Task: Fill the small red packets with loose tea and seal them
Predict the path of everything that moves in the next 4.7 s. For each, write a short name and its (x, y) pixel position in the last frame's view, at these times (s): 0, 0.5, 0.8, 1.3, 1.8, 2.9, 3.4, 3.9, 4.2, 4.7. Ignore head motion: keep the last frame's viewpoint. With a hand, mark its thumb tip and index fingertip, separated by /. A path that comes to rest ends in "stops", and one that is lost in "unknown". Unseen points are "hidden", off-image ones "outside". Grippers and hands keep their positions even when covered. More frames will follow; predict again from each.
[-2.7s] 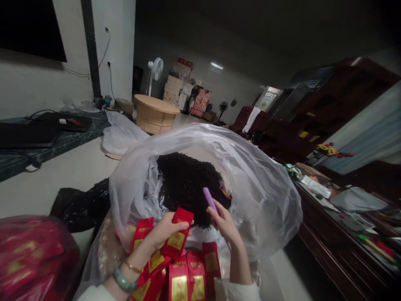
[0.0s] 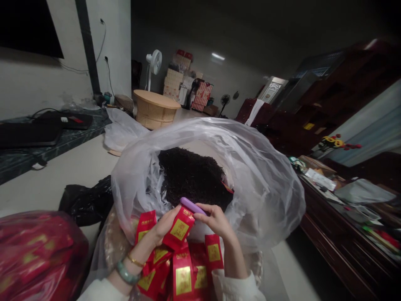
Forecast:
red tea packet with gold label: (180, 229) (180, 229) (180, 229) (180, 227) (180, 227) (186, 237) (169, 245) stops
purple handheld heat sealer: (194, 207) (193, 207) (193, 207) (203, 198) (216, 199) (221, 207) stops
red tea packet with gold label: (229, 187) (229, 187) (229, 187) (229, 187) (229, 187) (229, 187) (224, 186) (225, 183) (223, 182) (181, 213)
left hand: (182, 203)/(189, 219) (182, 203)/(188, 218) (183, 203)/(189, 218) (182, 203)/(191, 219) (183, 203)/(192, 220) (178, 204)/(178, 208) (170, 204)/(168, 205) (167, 204)/(167, 205) (168, 204)/(168, 198) (174, 213)/(177, 211)
right hand: (192, 215)/(189, 209) (192, 215)/(188, 209) (192, 216)/(189, 210) (201, 205)/(203, 196) (213, 199)/(212, 197) (193, 205)/(197, 217) (221, 188)/(218, 190) (228, 185)/(225, 188) (231, 185)/(225, 188) (195, 201)/(192, 190)

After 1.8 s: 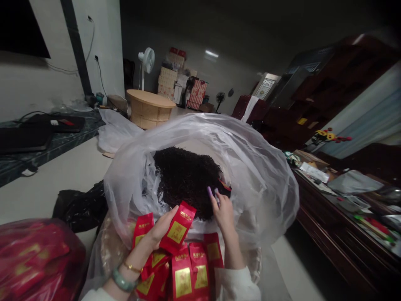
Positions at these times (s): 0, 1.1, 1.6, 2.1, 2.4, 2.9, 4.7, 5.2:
red tea packet with gold label: (178, 229) (184, 238) (168, 247) stops
purple handheld heat sealer: (214, 197) (219, 207) stops
red tea packet with gold label: (225, 185) (225, 185) (221, 185) (222, 181) (219, 180) (177, 215) (178, 222) (171, 222)
left hand: (181, 204)/(190, 221) (175, 205)/(175, 209) (167, 206)/(165, 206) (164, 206)/(164, 207) (164, 206)/(165, 199) (171, 215)/(174, 213) (175, 211)/(179, 218) (173, 213)/(169, 220)
right hand: (211, 198)/(210, 196) (190, 205)/(195, 218) (218, 187)/(215, 189) (225, 183)/(222, 186) (227, 183)/(222, 186) (192, 201)/(189, 191) (185, 211)/(181, 214) (181, 218)/(174, 218)

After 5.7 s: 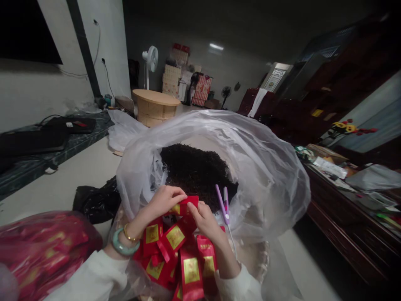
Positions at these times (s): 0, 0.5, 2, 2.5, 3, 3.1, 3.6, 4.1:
red tea packet with gold label: (185, 207) (185, 202) (175, 181) (175, 182) (175, 185) stops
left hand: (185, 194)/(186, 199) (179, 209)/(187, 193) (178, 186)/(169, 166) (173, 176)/(176, 171) (177, 176)/(174, 179) (177, 176)/(175, 179) (177, 182)/(175, 186) (176, 180)/(176, 184)
right hand: (187, 202)/(183, 215) (193, 196)/(183, 199) (183, 191)/(186, 180) (186, 189)/(188, 184) (201, 172)/(200, 176) (197, 178)/(196, 178) (193, 194)/(197, 184) (195, 174)/(194, 174)

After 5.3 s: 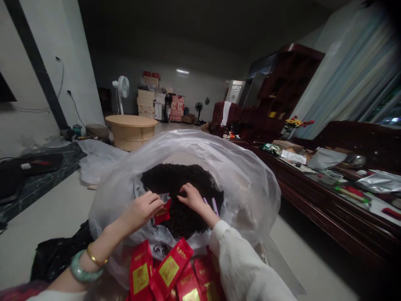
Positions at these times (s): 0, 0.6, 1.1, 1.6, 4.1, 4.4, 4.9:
red tea packet with gold label: (162, 212) (164, 213) (165, 213) (164, 214) (159, 202) (159, 203) (162, 204)
right hand: (178, 197)/(179, 194) (186, 182)/(186, 184) (189, 183)/(189, 181) (194, 179)/(183, 182) (154, 171)/(155, 166) (160, 183)/(156, 176) (156, 190)/(155, 181)

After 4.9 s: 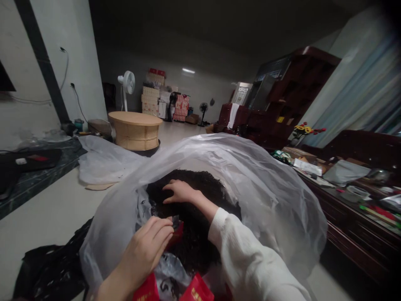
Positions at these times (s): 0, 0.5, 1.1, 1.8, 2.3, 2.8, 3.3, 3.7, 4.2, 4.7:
red tea packet with gold label: (176, 232) (181, 239) (186, 240) (189, 240) (189, 241) (188, 242) (188, 243) (188, 243) (186, 249) (188, 239)
left hand: (168, 233)/(176, 233) (172, 234)/(182, 234) (178, 233)/(189, 236) (189, 225)/(191, 228) (189, 225)/(187, 228) (186, 225)/(187, 227) (186, 227)/(186, 230) (187, 226)/(186, 229) (188, 240)/(183, 241) (189, 232)/(182, 237)
right hand: (163, 203)/(162, 191) (188, 201)/(185, 197) (194, 208)/(191, 201) (192, 210)/(189, 204) (191, 217)/(189, 213) (197, 232)/(186, 216) (196, 227)/(191, 214) (192, 222)/(185, 217) (190, 245)/(187, 239) (195, 240)/(194, 231)

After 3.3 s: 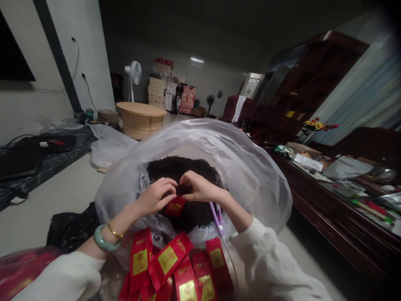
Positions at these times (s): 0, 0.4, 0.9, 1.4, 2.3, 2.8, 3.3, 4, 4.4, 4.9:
red tea packet with gold label: (175, 206) (175, 205) (173, 209) (175, 203) (173, 207) (169, 199) (163, 198) (166, 195) (168, 195) (170, 194)
left hand: (174, 194)/(174, 196) (175, 193)/(175, 196) (175, 203)/(172, 205) (176, 196)/(171, 201) (171, 207)/(168, 209) (157, 198)/(165, 200) (147, 197)/(157, 199) (154, 192)/(162, 197) (156, 190)/(166, 193) (161, 188)/(170, 192)
right hand: (183, 196)/(180, 186) (179, 191)/(175, 187) (176, 207)/(175, 204) (181, 205)/(181, 199) (175, 206)/(184, 204) (178, 192)/(176, 172) (173, 196)/(168, 177) (179, 185)/(176, 180) (192, 171)/(188, 172) (187, 166)/(189, 163)

